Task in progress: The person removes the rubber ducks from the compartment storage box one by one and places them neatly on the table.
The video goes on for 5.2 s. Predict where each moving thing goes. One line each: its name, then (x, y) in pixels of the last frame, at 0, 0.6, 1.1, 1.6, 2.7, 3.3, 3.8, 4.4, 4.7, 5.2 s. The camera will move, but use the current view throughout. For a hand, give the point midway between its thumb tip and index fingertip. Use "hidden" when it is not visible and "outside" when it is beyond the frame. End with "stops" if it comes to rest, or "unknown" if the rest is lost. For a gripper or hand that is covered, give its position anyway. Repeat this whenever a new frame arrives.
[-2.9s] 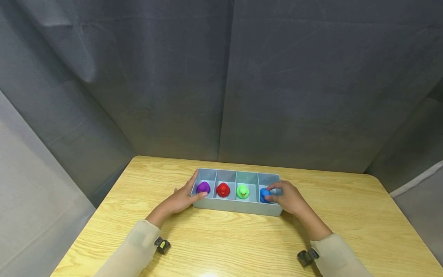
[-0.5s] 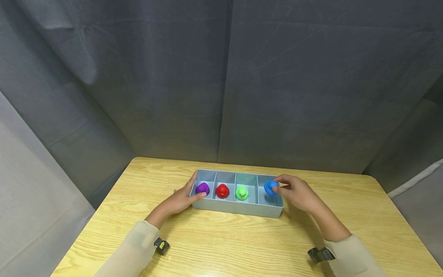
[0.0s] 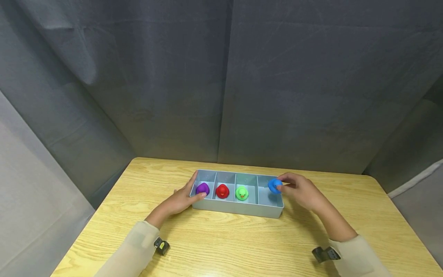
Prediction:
blue rubber duck: (276, 185) (284, 185) (289, 188) (291, 193) (292, 201) stops
right hand: (281, 183) (289, 183) (294, 186) (296, 190) (298, 197) (298, 195) (298, 189) (291, 184) (286, 183) (279, 183)

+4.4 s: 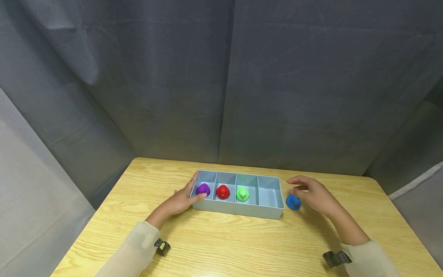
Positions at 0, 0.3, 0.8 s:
right hand: (292, 185) (287, 184) (279, 184)

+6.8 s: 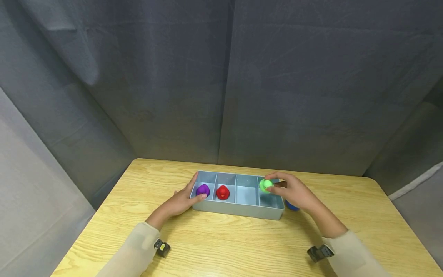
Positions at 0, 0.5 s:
green rubber duck: (267, 185) (277, 186)
right hand: (271, 183) (281, 183)

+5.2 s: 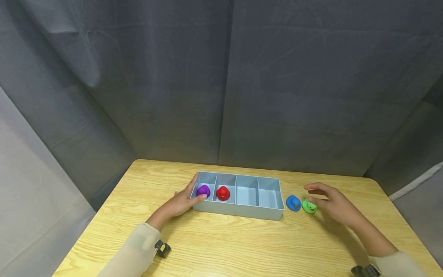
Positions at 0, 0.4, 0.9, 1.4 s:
right hand: (309, 190) (299, 189) (285, 188) (271, 188)

